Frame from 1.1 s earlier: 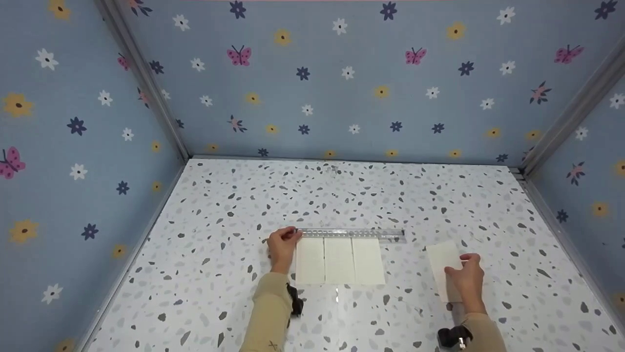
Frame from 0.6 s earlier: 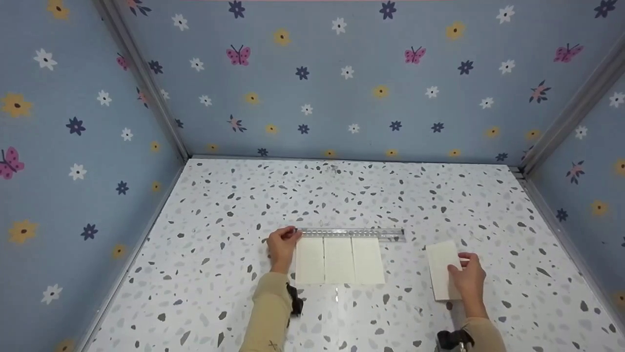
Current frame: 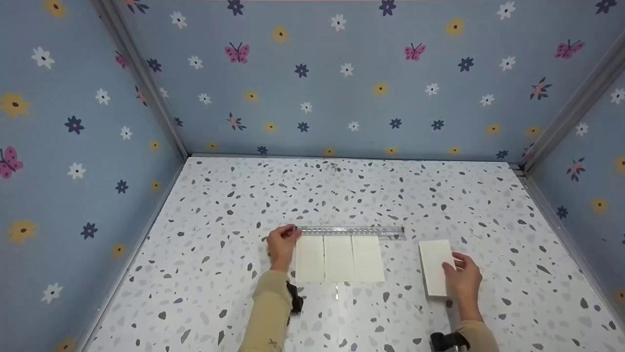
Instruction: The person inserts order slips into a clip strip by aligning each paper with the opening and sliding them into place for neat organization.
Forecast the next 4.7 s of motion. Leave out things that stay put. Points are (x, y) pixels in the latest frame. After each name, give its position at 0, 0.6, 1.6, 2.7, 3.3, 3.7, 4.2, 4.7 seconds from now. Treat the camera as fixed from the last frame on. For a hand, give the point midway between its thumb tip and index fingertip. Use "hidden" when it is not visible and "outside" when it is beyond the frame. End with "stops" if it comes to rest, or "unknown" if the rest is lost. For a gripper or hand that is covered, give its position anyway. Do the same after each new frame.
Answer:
cream paper order slip: (437, 268) (424, 266) (409, 261) (397, 259) stops
right hand: (443, 253) (427, 252) (411, 247) (399, 243) (398, 241) (397, 241) (398, 241) (407, 240)

